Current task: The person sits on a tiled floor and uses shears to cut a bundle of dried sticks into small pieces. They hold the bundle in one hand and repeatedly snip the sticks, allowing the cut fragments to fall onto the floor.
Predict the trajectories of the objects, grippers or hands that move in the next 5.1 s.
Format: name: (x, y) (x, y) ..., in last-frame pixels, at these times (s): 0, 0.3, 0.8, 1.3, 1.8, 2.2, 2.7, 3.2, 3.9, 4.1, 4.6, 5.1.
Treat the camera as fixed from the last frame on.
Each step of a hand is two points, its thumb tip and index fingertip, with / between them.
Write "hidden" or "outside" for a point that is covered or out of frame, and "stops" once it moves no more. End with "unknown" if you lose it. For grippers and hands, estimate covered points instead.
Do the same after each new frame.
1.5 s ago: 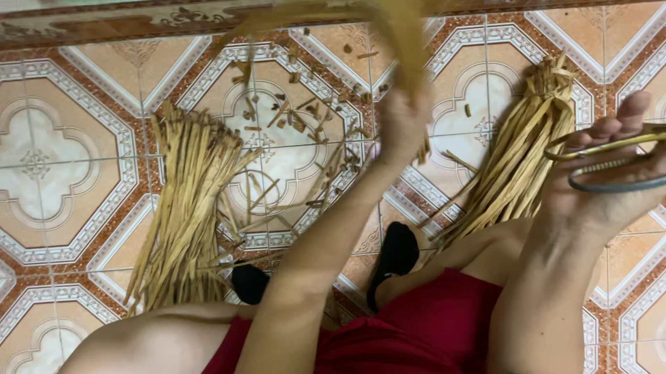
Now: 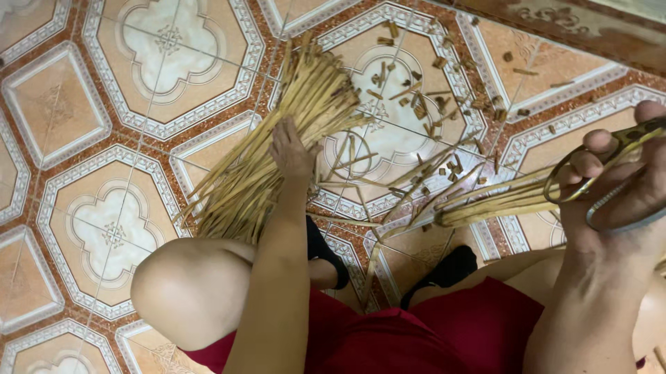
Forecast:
large metal shears: (624, 161) (603, 132) (563, 102) (542, 95) (455, 100) (526, 84) (556, 91) (558, 88) (520, 99) (486, 113) (488, 119) (527, 112)
bundle of dried stalks: hidden hidden (281, 150) (247, 145) (213, 78) (398, 115) (410, 139) (406, 148) (326, 99) (307, 94) (316, 99) (324, 111)
left hand: (322, 145)/(286, 114) (311, 140)/(284, 126) (305, 154)/(295, 141) (259, 147)/(252, 140) (233, 55)/(231, 47) (402, 127)/(408, 133) (412, 155)/(424, 153) (416, 164)/(424, 167) (356, 79)/(362, 81) (339, 69)/(344, 71) (350, 89)/(352, 87) (350, 85)/(360, 113)
right hand: (659, 151)/(638, 141) (624, 130)/(597, 123) (565, 101)/(542, 99) (543, 95)/(524, 91) (438, 121)/(439, 94) (468, 124)/(495, 80) (480, 117)/(522, 85) (475, 123)/(512, 86) (483, 124)/(499, 86) (458, 141)/(472, 103) (459, 142)/(467, 116) (482, 138)/(515, 89)

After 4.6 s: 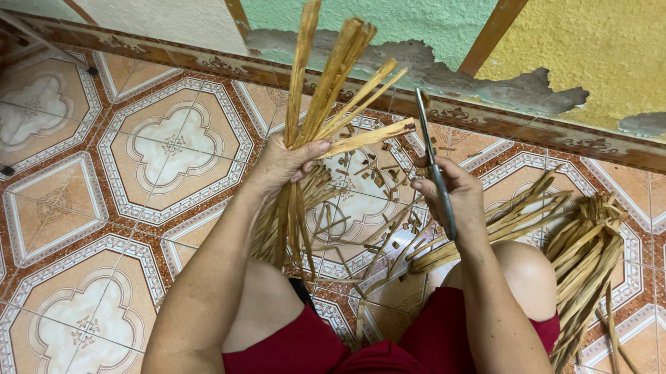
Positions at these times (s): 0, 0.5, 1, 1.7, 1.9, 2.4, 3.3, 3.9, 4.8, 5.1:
large metal shears: (433, 164) (458, 156) (418, 172) (428, 169) (427, 169) (422, 171) (422, 173) (420, 175) (431, 162) (448, 151)
bundle of dried stalks: (299, 154) (305, 163) (311, 164) (300, 164) (299, 167) (294, 166) (301, 173) (295, 171) (313, 166) (360, 201)
left hand: (325, 145)/(326, 145) (325, 142)/(334, 164) (336, 152)/(332, 140) (330, 160)/(323, 167) (330, 165)/(322, 171) (325, 164)/(315, 173) (334, 179)/(322, 184) (327, 174)/(315, 181) (337, 161)/(334, 166) (377, 219)/(377, 202)
right hand: (414, 182)/(418, 163) (429, 176)/(447, 141) (401, 192)/(410, 159) (412, 191)/(423, 156) (409, 193)/(418, 164) (409, 191)/(417, 167) (405, 190)/(411, 168) (404, 193)/(409, 178) (411, 182)/(416, 158) (419, 177)/(422, 152)

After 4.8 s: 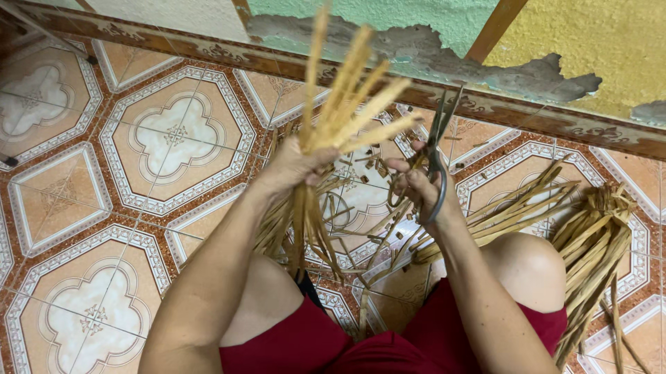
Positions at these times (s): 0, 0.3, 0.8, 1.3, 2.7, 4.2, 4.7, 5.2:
large metal shears: (433, 151) (450, 138) (451, 134) (432, 160) (524, 156) (433, 180) (432, 176) (428, 181)
bundle of dried stalks: (312, 156) (360, 192) (383, 191) (343, 164) (411, 169) (283, 119) (309, 149) (306, 145)
left hand: (336, 151)/(334, 156) (378, 209)/(378, 193) (401, 215)/(392, 176) (364, 172)/(357, 148) (374, 142)/(409, 171) (305, 110)/(303, 119) (337, 150)/(331, 155) (332, 147)/(325, 152)
right hand: (412, 171)/(417, 146) (420, 166)/(423, 140) (408, 165)/(430, 130) (416, 193)/(432, 147) (442, 169)/(490, 142) (416, 202)/(431, 162) (419, 199)/(431, 164) (411, 207)/(420, 171)

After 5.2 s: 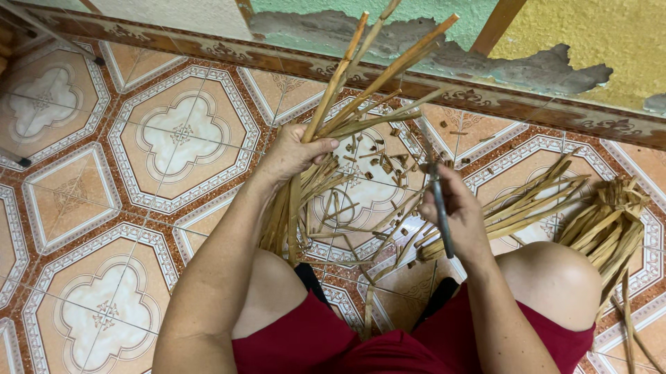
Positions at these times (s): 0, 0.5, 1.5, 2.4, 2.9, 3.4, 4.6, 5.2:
large metal shears: (434, 179) (419, 181) (413, 200) (623, 194) outside outside (518, 191) (422, 138)
bundle of dried stalks: (310, 143) (325, 155) (410, 145) (523, 169) (630, 198) (536, 226) (502, 193) (502, 193)
single short dried stalk: hidden hidden hidden hidden hidden hidden (287, 153) (241, 181)
left hand: (337, 145)/(330, 150) (351, 163)/(347, 163) (422, 138)/(414, 107) (467, 210)/(468, 187) (601, 224)/(609, 198) (482, 259)/(483, 245) (275, 135)/(278, 129) (283, 201)/(262, 195)
right hand: (417, 205)/(425, 169) (409, 202)/(417, 173) (382, 194)/(401, 164) (599, 175)/(614, 163) outside outside (520, 162)/(508, 159) (401, 145)/(404, 132)

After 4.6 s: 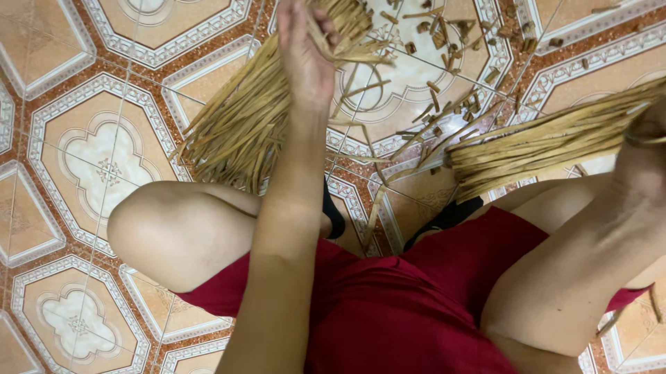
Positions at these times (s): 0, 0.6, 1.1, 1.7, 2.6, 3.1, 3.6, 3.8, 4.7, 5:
large metal shears: (647, 130) (526, 33) (534, 18) (539, 18) (529, 37) (511, 27) outside outside outside outside
bundle of dried stalks: hidden hidden hidden (299, 80) (271, 46) outside (469, 55) (459, 51) (439, 46) (437, 48)
single short dried stalk: (321, 39) (259, 75) (259, 59) (259, 59) hidden hidden hidden hidden hidden hidden
left hand: (305, 14)/(310, 6) (305, 108)/(282, 98) (344, 88)/(341, 85) (322, 73)/(312, 58) (292, 42)/(290, 37) outside (492, 90)/(493, 38) (484, 76)/(495, 10) (471, 74)/(480, 12) (484, 44)/(481, 42)
right hand: outside/(652, 80) (490, 41)/(498, 22) (499, 41)/(514, 13) (506, 45)/(517, 16) (500, 53)/(510, 29) (476, 62)/(495, 22) outside outside (518, 16)/outside (515, 20)/outside

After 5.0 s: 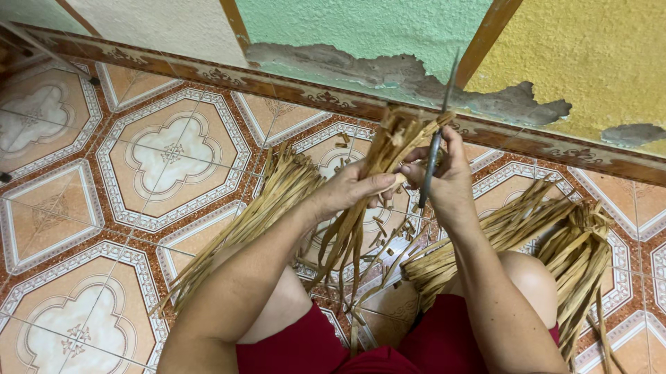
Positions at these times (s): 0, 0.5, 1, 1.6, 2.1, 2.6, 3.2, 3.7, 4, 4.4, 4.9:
large metal shears: (438, 133) (479, 114) (462, 116) (434, 128) (473, 119) (448, 130) (413, 166) (408, 169) (406, 171) (425, 164) (418, 169)
bundle of dried stalks: (364, 182) (330, 163) (376, 179) (376, 179) (378, 189) (372, 189) (328, 171) (318, 168) (318, 168) (318, 172) (324, 180)
left hand: (392, 179)/(394, 175) (350, 148)/(351, 146) (395, 184)/(395, 179) (397, 182)/(397, 182) (403, 191)/(398, 198) (399, 183)/(394, 192) (352, 139)/(356, 133) (348, 147)/(344, 150) (349, 148)/(344, 153) (349, 153)/(341, 166) (364, 168)/(359, 182)
right hand: (407, 165)/(435, 124) (470, 149)/(488, 110) (441, 151)/(473, 108) (412, 165)/(435, 124) (439, 155)/(466, 119) (426, 155)/(446, 126) (398, 191)/(406, 165) (399, 197)/(405, 166) (396, 196)/(403, 171) (412, 189)/(413, 161) (411, 193)/(409, 173)

